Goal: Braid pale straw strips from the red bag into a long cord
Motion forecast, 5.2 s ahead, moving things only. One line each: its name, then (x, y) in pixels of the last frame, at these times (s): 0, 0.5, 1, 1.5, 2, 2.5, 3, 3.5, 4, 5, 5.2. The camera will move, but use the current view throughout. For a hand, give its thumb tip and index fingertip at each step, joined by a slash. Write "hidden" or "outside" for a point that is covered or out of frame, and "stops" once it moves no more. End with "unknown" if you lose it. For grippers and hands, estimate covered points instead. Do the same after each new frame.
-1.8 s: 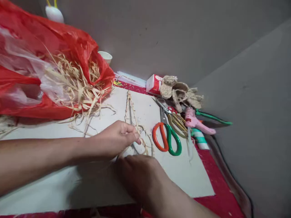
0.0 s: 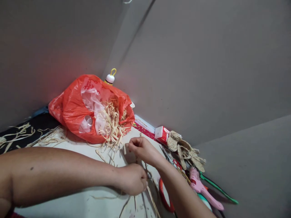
braided straw cord: (145, 167) (145, 159) (147, 158) (148, 161) (150, 163) (151, 163) (151, 164) stops
long thin straw strip: (126, 148) (156, 183) (155, 189) (156, 199) outside outside outside outside outside outside (171, 217)
left hand: (141, 187)/(142, 191) (145, 186)/(143, 190) (146, 185)/(144, 190) (146, 184)/(145, 191) (153, 183)/(149, 190) (156, 181)/(153, 190) (155, 182)/(148, 186) (154, 183)/(146, 187) (155, 185)/(148, 188) (154, 186)/(151, 193) (155, 186)/(151, 193)
right hand: (127, 145)/(132, 151) (164, 169)/(168, 180) (153, 163)/(148, 156) (163, 161)/(158, 160) (166, 182)/(163, 184) (157, 182)/(154, 180) (156, 183)/(157, 187) (153, 186)/(152, 193) (153, 186)/(156, 202) unknown

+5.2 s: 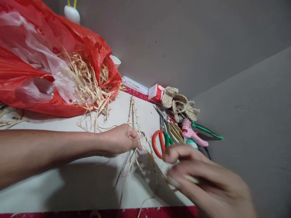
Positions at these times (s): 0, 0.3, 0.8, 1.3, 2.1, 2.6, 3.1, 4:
left hand: (144, 145)/(139, 152) (141, 145)/(136, 150) (139, 144)/(137, 152) (140, 146)/(133, 150) (136, 146)/(132, 153) (137, 147)/(133, 151) (138, 150)/(135, 149) (139, 149)/(135, 149)
right hand: (158, 172)/(157, 176) (144, 147)/(143, 149) (145, 147)/(147, 152) (150, 151)/(149, 141) (138, 148)/(136, 154) (141, 150)/(138, 156) (143, 151)/(136, 149) (139, 147)/(134, 154)

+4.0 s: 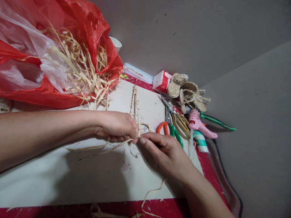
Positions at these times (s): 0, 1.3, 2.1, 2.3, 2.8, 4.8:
left hand: (141, 142)/(136, 142) (138, 141)/(135, 140) (137, 138)/(135, 141) (140, 138)/(134, 139) (143, 137)/(139, 145) unknown
right hand: (141, 140)/(136, 147) (143, 141)/(142, 145) (142, 138)/(140, 143) (141, 135)/(142, 142) (144, 134)/(144, 140) (139, 133)/(146, 155)

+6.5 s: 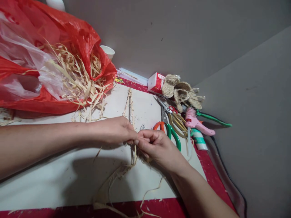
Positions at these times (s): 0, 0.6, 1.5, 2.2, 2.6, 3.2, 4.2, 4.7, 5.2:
left hand: (137, 138)/(128, 143) (137, 137)/(128, 139) (141, 138)/(135, 144) (142, 135)/(134, 144) (139, 131)/(133, 139) (136, 138)/(133, 145) (137, 156)/(140, 155) (137, 138)/(135, 142) (138, 138)/(132, 146)
right hand: (132, 142)/(139, 149) (140, 138)/(146, 146) (133, 152)/(130, 157) (135, 140)/(132, 147) (139, 134)/(136, 137) (138, 134)/(140, 148) (133, 139)/(136, 151) (136, 139)/(138, 147) (136, 141)/(135, 149)

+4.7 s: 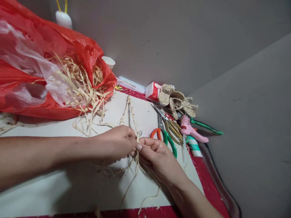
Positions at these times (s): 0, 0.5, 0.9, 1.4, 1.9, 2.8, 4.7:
left hand: (136, 145)/(134, 148) (136, 145)/(131, 152) (137, 146)/(128, 148) (139, 146)/(133, 151) (143, 141)/(138, 152) (141, 148)/(137, 152) unknown
right hand: (135, 145)/(137, 153) (135, 147)/(134, 155) (137, 148)/(139, 158) (133, 160)/(134, 169) (127, 180)/(123, 187) (139, 141)/(142, 154) unknown

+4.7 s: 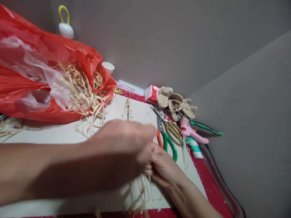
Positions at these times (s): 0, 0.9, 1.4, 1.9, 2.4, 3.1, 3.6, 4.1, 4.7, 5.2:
braided straw cord: hidden (135, 134) (135, 135) (137, 135) (134, 135) (131, 152) (130, 140) (128, 129) (127, 134) (131, 141)
wide curled straw strip: hidden hidden hidden hidden hidden (79, 100) (123, 104) (113, 87) (166, 134) outside

